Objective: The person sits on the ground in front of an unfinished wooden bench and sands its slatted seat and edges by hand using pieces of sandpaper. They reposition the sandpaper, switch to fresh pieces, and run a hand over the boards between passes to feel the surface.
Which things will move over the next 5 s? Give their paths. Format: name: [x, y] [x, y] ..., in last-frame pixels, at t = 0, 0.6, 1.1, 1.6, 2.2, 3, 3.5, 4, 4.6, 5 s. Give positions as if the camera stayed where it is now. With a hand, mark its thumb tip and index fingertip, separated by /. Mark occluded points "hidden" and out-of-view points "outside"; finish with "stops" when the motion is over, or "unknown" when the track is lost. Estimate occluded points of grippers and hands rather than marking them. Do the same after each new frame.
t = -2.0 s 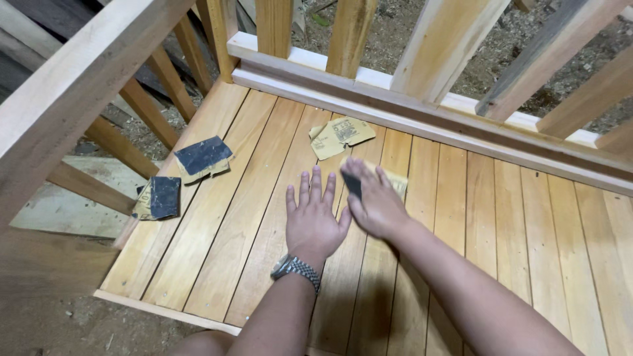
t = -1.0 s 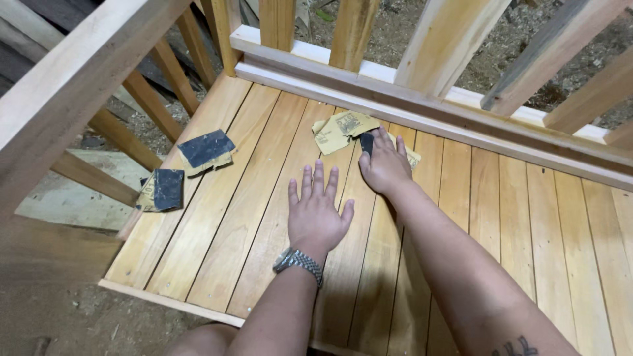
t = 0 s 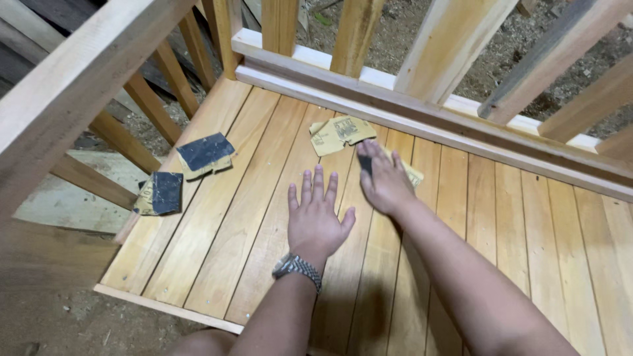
black and tan sandpaper sheet: [389, 169] [390, 167] [385, 182] [388, 199] [391, 200] [405, 179] [400, 213] [400, 219] [392, 246] [395, 202]
left hand: [353, 210]/[332, 172] [351, 211]/[332, 174] [352, 206]/[332, 168] [351, 206]/[332, 170] [351, 207]/[331, 170] [350, 207]/[329, 170] [351, 209]/[331, 171] [349, 207]/[329, 171] [338, 202]/[326, 174] [337, 254]/[329, 216]
right hand: [364, 173]/[364, 148] [365, 172]/[366, 142] [363, 198]/[356, 165] [365, 212]/[361, 178] [367, 214]/[364, 180] [379, 181]/[380, 153] [377, 221]/[373, 187] [373, 230]/[373, 196] [366, 259]/[364, 218] [368, 202]/[371, 172]

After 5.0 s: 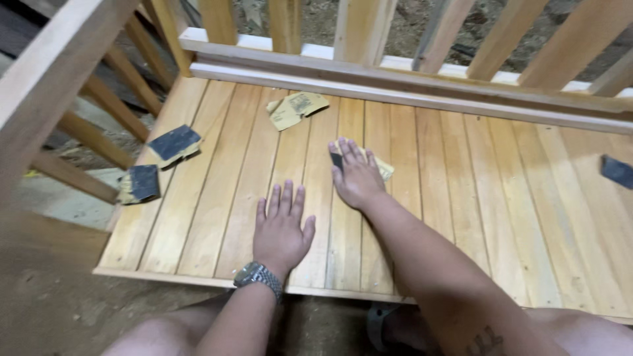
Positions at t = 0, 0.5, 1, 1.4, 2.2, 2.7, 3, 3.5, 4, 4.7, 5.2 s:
black and tan sandpaper sheet: [359, 164] [358, 188] [346, 205] [344, 187] [344, 205] [336, 207] [331, 187] [332, 212] [309, 208] [300, 206] [303, 196]
left hand: [312, 218]/[299, 186] [309, 224]/[295, 190] [312, 224]/[297, 190] [312, 222]/[298, 188] [307, 209]/[300, 180] [309, 201]/[292, 173] [304, 198]/[289, 171] [293, 198]/[277, 174] [298, 194]/[304, 182] [329, 212]/[319, 182] [331, 203]/[322, 174]
right hand: [334, 168]/[333, 141] [334, 198]/[334, 169] [323, 219]/[315, 188] [319, 199]/[315, 167] [318, 215]/[313, 182] [308, 217]/[306, 186] [302, 193]/[299, 165] [319, 212]/[317, 217] [355, 186]/[345, 185] [377, 208]/[379, 177] [387, 198]/[398, 174]

